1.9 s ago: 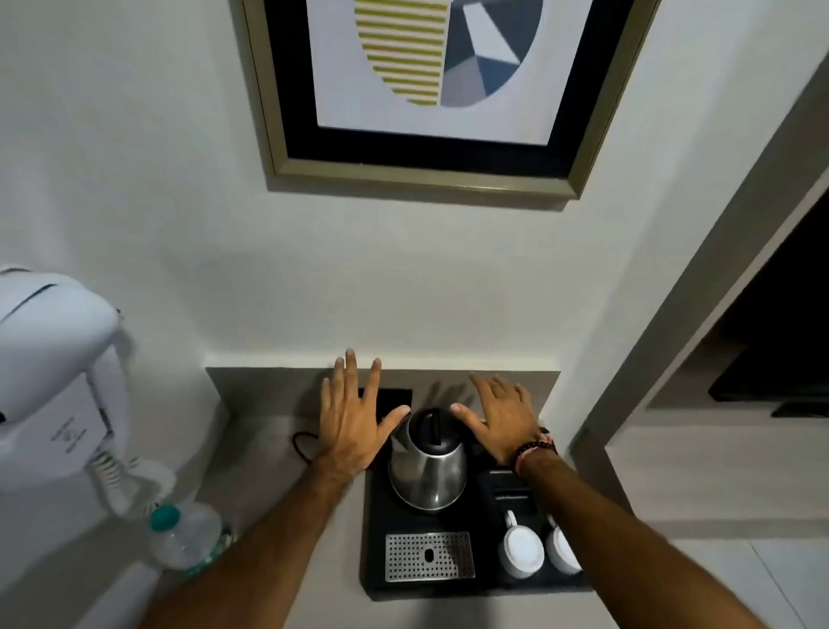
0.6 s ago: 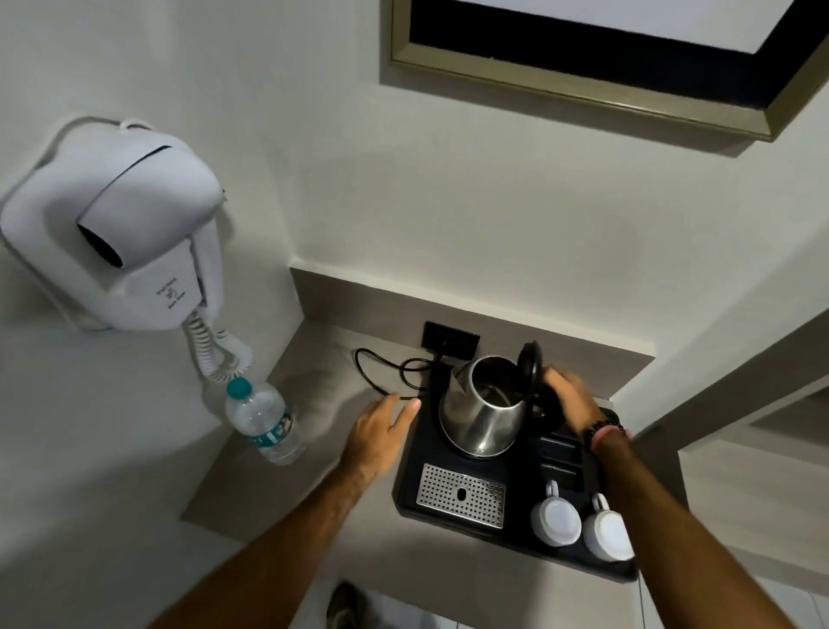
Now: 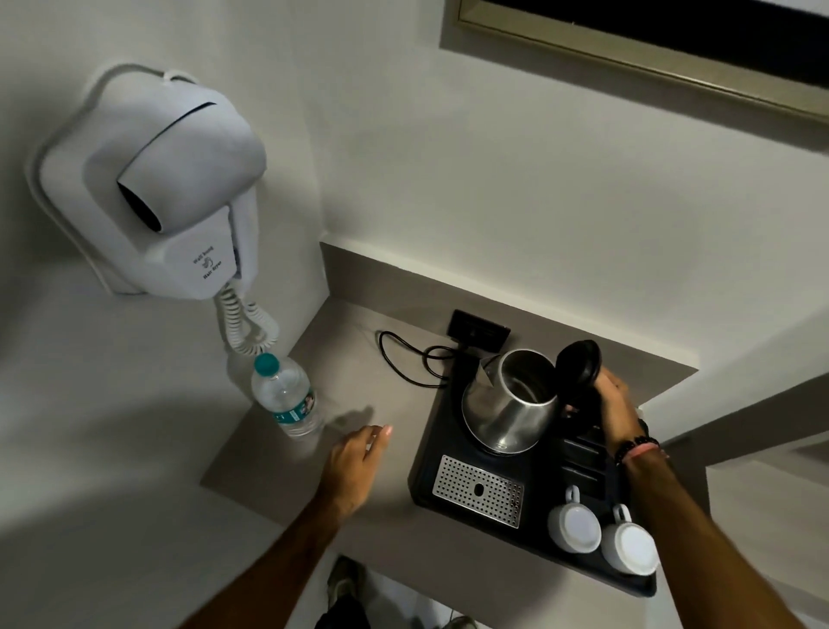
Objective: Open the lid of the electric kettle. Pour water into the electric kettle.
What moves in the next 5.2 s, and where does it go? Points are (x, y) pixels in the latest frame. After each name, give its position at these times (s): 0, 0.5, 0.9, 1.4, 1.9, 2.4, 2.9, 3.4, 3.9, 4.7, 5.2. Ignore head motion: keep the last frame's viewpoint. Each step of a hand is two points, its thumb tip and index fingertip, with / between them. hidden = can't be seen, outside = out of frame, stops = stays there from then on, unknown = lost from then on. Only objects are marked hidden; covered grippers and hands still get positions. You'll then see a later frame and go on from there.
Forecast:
stainless steel electric kettle: (513, 399) (437, 376) (372, 387) stops
clear plastic water bottle: (286, 396) (286, 396) (286, 396) (286, 396) (286, 396) (286, 396) (286, 396) (295, 386) (292, 409) stops
teal bottle cap: (266, 364) (266, 364) (266, 364) (266, 363) (268, 365) (341, 448) (339, 455) stops
left hand: (387, 427)/(383, 451) (379, 444)/(365, 421) (328, 470)/(319, 461) (275, 366)/(265, 348) (290, 365)/(261, 362) (351, 452)/(340, 442) (331, 446)/(279, 440) (324, 390)/(293, 371) (307, 436)/(295, 393) (301, 440)/(284, 392) (297, 440)/(280, 391)
right hand: (582, 364)/(567, 377) (495, 332)/(482, 343) (408, 348)/(413, 368) (404, 358)/(410, 373) (405, 359)/(417, 342) (404, 358)/(416, 344) (404, 357)/(417, 344) (406, 359)/(423, 343) (405, 359)/(433, 330) stops

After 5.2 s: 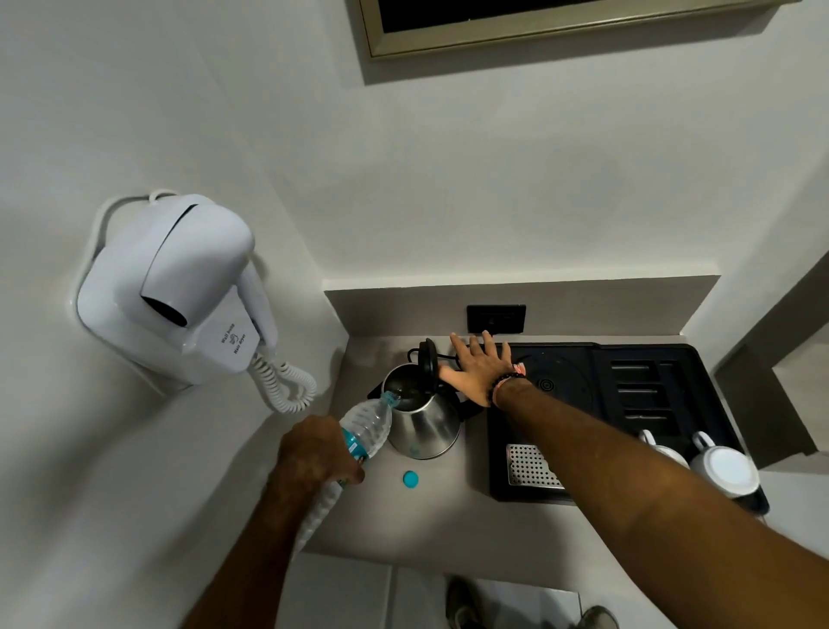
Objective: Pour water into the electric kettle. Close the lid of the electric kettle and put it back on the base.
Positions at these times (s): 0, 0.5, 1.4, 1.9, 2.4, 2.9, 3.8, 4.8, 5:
teal bottle cap: (411, 479) (411, 479) (411, 479) (411, 479) (414, 480) (418, 481) (311, 421) (312, 410) (312, 410)
left hand: (365, 474)/(334, 435) (366, 473)/(335, 434) (376, 454)/(350, 433) (378, 443)/(336, 430) (414, 485)/(413, 466) (419, 476)/(413, 465) (320, 408)/(312, 404) (408, 389)/(376, 358) (414, 404)/(381, 372)
right hand: (436, 366)/(454, 333) (437, 366)/(455, 334) (437, 367)/(453, 338) (439, 365)/(453, 339) (440, 366)/(452, 342) (437, 366)/(451, 342) (437, 365)/(452, 343) (404, 385)/(410, 347) (410, 401)/(407, 355)

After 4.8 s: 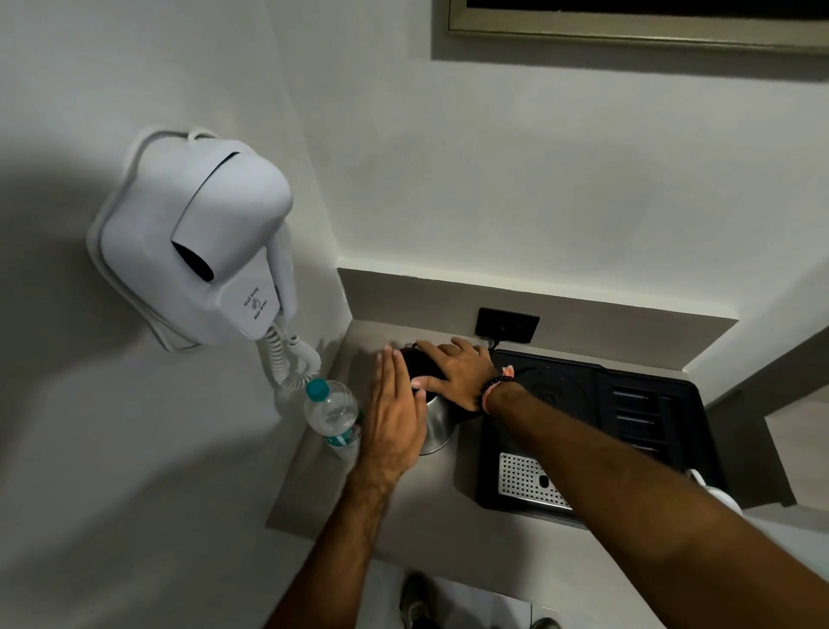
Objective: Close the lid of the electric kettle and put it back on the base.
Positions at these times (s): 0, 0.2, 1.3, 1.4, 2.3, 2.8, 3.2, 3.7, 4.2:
stainless steel electric kettle: (426, 402) (422, 403) (423, 404) (423, 404) (549, 373) (572, 388) stops
left hand: (419, 383)/(390, 347) (420, 399)/(390, 361) (398, 374)/(381, 380) (397, 374)/(385, 377) (537, 335)/(512, 334) (561, 355)/(542, 354) (570, 363)/(523, 342) (582, 353)/(538, 311) (595, 360)/(549, 309)
right hand: (413, 379)/(421, 341) (415, 396)/(417, 348) (447, 395)/(460, 384) (446, 394)/(461, 385) (583, 359)/(601, 360) (614, 382)/(631, 377) (626, 363)/(629, 336) (623, 390)/(652, 359) (622, 378)/(647, 348)

